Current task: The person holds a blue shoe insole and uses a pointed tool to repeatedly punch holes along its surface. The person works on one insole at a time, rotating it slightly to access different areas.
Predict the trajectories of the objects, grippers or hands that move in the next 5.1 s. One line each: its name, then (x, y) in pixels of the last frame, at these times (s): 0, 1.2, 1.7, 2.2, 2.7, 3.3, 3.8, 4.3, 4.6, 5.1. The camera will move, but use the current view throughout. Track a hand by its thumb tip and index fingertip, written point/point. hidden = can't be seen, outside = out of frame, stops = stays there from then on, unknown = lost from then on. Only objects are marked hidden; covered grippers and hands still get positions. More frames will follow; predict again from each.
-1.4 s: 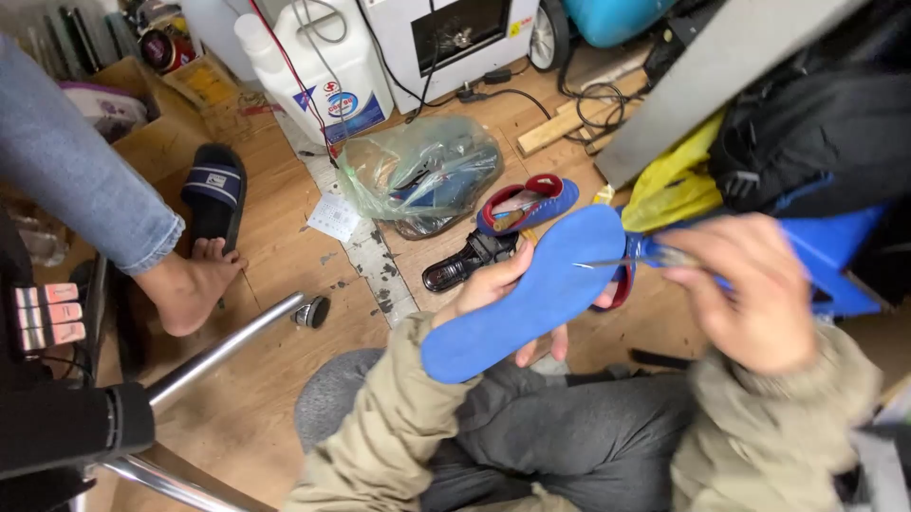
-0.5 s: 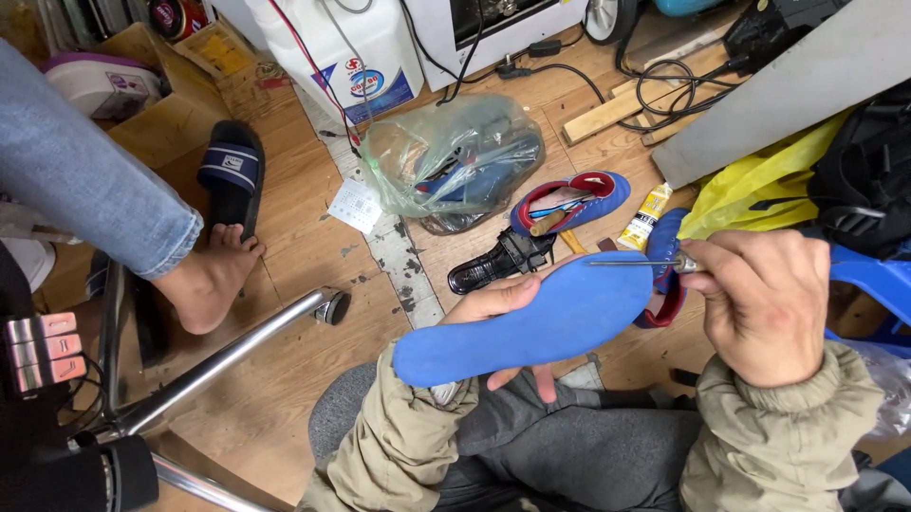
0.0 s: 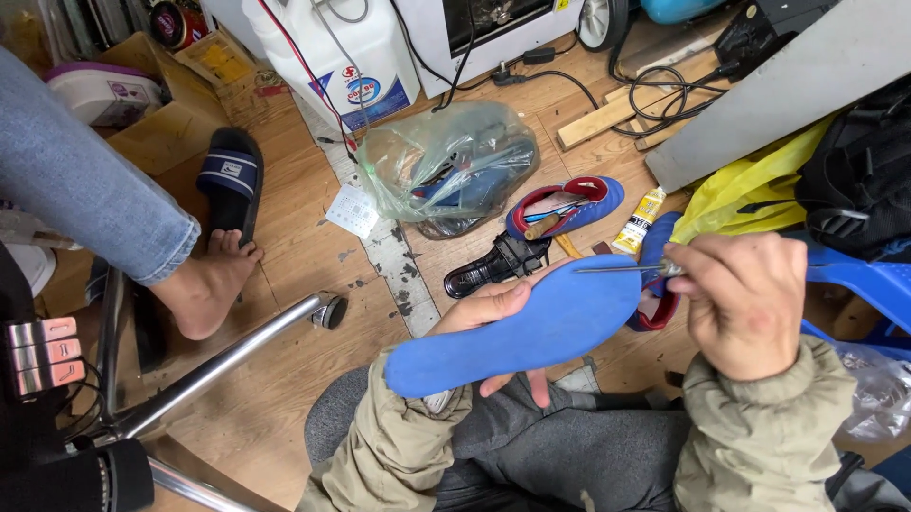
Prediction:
blue shoe insole: (525, 333) (561, 298) (605, 308) (617, 321) (611, 326) (620, 325) (616, 322) (616, 330) (622, 330) (621, 336)
awl with wooden handle: (666, 269) (684, 246) (693, 267) (649, 286) (638, 293) (664, 283) (691, 259) (680, 269) (678, 268) (669, 291)
left hand: (525, 288)/(580, 268) (552, 260)/(599, 257) (601, 284)/(642, 248) (605, 302)/(652, 249) (599, 312)/(641, 258) (609, 309)/(648, 257) (605, 304)/(640, 250) (592, 329)/(639, 260) (602, 334)/(651, 264) (608, 323)/(645, 271)
right hand: (668, 275)/(670, 250) (686, 255)/(692, 235) (716, 269)/(684, 256) (710, 308)/(668, 284) (674, 310)/(659, 288) (691, 298)/(684, 277) (732, 287)/(711, 260) (727, 310)/(692, 273) (721, 304)/(693, 271) (709, 315)/(694, 293)

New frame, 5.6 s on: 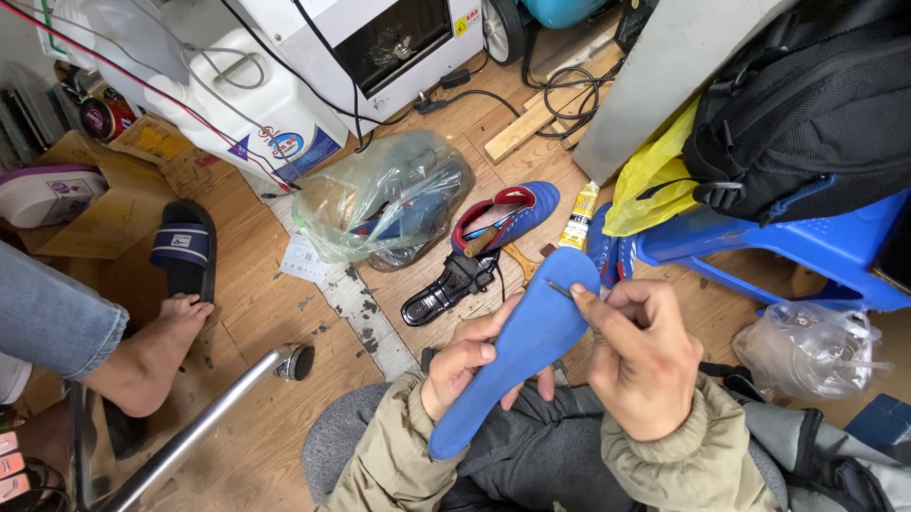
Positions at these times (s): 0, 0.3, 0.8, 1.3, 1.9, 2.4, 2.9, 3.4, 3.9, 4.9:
blue shoe insole: (520, 350) (524, 362) (519, 371) (516, 380) (520, 378) (521, 378) (518, 375) stops
awl with wooden handle: (565, 292) (548, 297) (556, 299) (538, 313) (548, 303) stops
left hand: (496, 349)/(532, 291) (506, 360)/(537, 286) (522, 367)/(529, 274) (515, 373)/(545, 319) (519, 370)/(549, 320) (521, 368)/(551, 323) (515, 366)/(546, 322) (513, 374)/(547, 340) (518, 366)/(551, 329) (519, 363)/(546, 318)
right hand: (625, 328)/(581, 292) (603, 320)/(561, 294) (600, 318)/(570, 294) (571, 324)/(552, 310) (587, 312)/(565, 302) (589, 317)/(564, 301) (585, 311)/(558, 301) (603, 332)/(554, 309) (599, 323)/(561, 305) (563, 312)/(564, 293)

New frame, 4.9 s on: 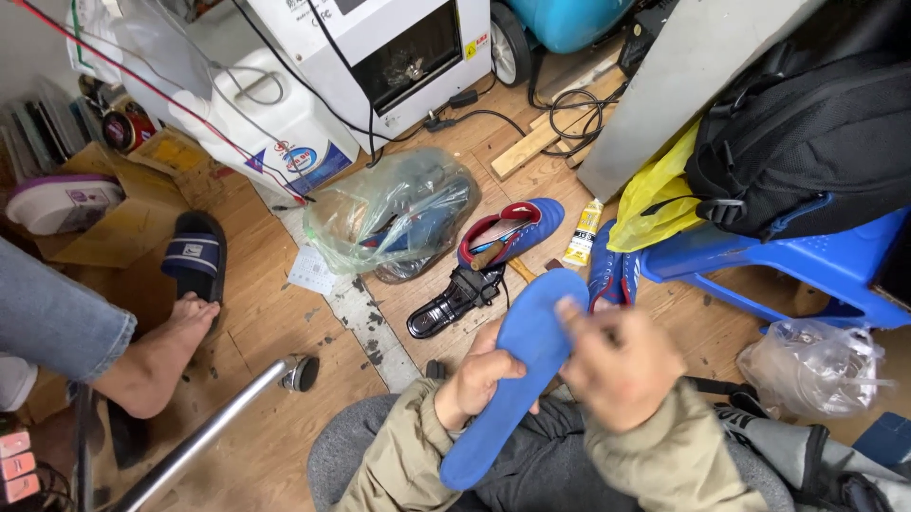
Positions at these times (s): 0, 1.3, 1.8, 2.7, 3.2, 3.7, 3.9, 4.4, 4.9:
blue shoe insole: (525, 377) (477, 373) (462, 371) (464, 374) (470, 371) (480, 370) (483, 366) (491, 366) (498, 363)
awl with wooden handle: (555, 309) (620, 294) (614, 296) (607, 308) (593, 316) (591, 314) (585, 323) (578, 323) (585, 317)
left hand: (524, 369)/(551, 326) (472, 300)/(552, 320) (470, 299)/(546, 342) (476, 308)/(544, 342) (478, 304)/(546, 339) (472, 304)/(557, 321) (468, 298)/(558, 324) (475, 301)/(562, 335) (467, 302)/(560, 329)
right hand: (568, 319)/(570, 300) (623, 287)/(587, 298) (591, 326)/(583, 293) (589, 313)/(578, 320) (573, 320)/(560, 323) (569, 333)/(558, 323) (549, 336)/(550, 331) (554, 358)/(542, 343) (553, 341)/(555, 328)

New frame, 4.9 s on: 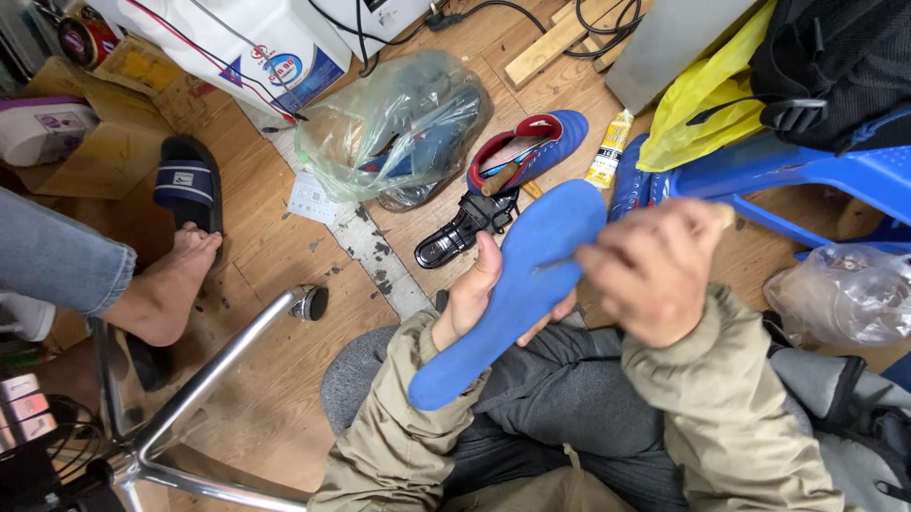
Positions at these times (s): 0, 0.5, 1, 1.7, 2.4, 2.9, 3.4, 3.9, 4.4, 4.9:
blue shoe insole: (514, 297) (523, 292) (519, 291) (520, 293) (543, 309) (542, 313) (538, 316) (538, 317) (529, 314) (527, 318)
awl with wooden handle: (621, 246) (627, 239) (598, 259) (597, 265) (660, 226) (667, 230) (647, 249) (686, 193) (591, 249) (667, 202)
left hand: (480, 229)/(586, 260) (478, 232)/(592, 242) (471, 235)/(581, 250) (478, 240)/(580, 257) (506, 252)/(588, 214) (506, 256)/(607, 278) (498, 255)/(600, 240) (496, 257)/(595, 208) (491, 258)/(589, 264) (487, 259)/(595, 274)
right hand: (582, 275)/(583, 259) (604, 251)/(591, 249) (555, 286)/(562, 273) (547, 303)/(559, 274) (641, 214)/(625, 217) (648, 237)/(635, 221) (620, 267)/(601, 250) (710, 199)/(686, 195) (626, 255)/(611, 257) (679, 203)/(669, 200)

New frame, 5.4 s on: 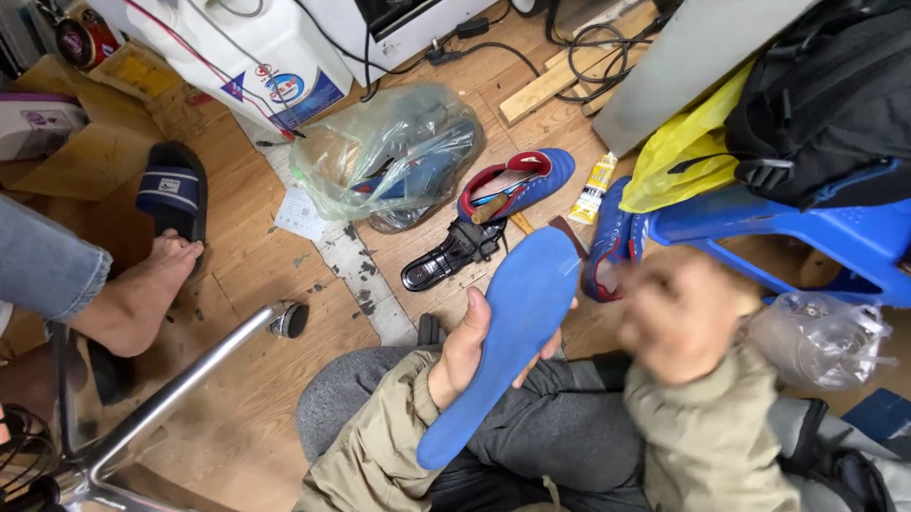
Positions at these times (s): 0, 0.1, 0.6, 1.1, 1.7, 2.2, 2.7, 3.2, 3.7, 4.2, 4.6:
blue shoe insole: (505, 347) (501, 348) (503, 348) (508, 347) (513, 349) (508, 350) (510, 349) (512, 348) (516, 299) (511, 292) (514, 305)
awl with wooden handle: (655, 284) (677, 268) (621, 302) (601, 266) (610, 311) (592, 317) (601, 310) (601, 313) (582, 240) (610, 269) (619, 278)
left hand: (471, 288)/(570, 306) (463, 290)/(570, 303) (470, 294)/(566, 304) (467, 291)/(575, 307) (479, 294)/(573, 303) (475, 292)/(569, 313) (475, 292)/(575, 305) (480, 294)/(572, 300) (510, 243)/(583, 260) (499, 244)/(518, 307) (504, 251)/(564, 277)
right hand: (621, 307)/(627, 282) (682, 296)/(650, 259) (664, 249)/(648, 255) (640, 279)/(606, 273) (587, 313)/(569, 307) (577, 332)/(549, 314) (585, 318)/(558, 310) (587, 328)/(555, 310) (642, 264)/(590, 237) (562, 262)/(547, 256) (587, 266)/(558, 255)

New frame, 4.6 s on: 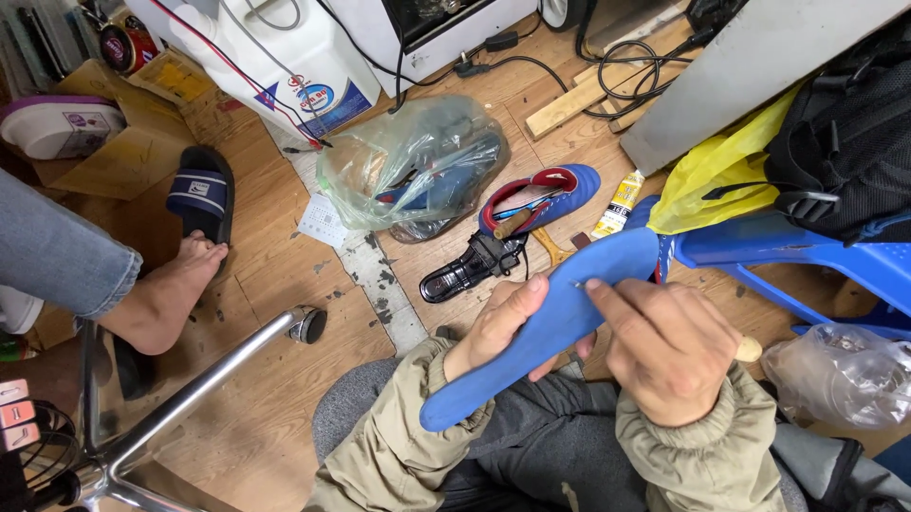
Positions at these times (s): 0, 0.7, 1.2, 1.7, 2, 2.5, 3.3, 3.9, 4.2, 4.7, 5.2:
blue shoe insole: (542, 333) (546, 336) (546, 337) (548, 339) (552, 338) (552, 338) (552, 336) (556, 336) stops
left hand: (536, 278)/(595, 306) (541, 279)/(598, 275) (539, 281)/(595, 294) (539, 287)/(597, 282) (545, 287)/(597, 314) (549, 294)/(569, 350) (546, 290)/(557, 348) (545, 291)/(556, 354) (556, 291)/(566, 355) stops
right hand: (624, 300)/(593, 287) (641, 307)/(595, 289) (638, 310)/(593, 289) (625, 322)/(592, 303) (628, 312)/(594, 290) (613, 321)/(595, 299) (601, 330)/(587, 304) (611, 324)/(599, 295) (632, 308)/(609, 286) (617, 322)/(604, 289) (622, 317)/(605, 303)

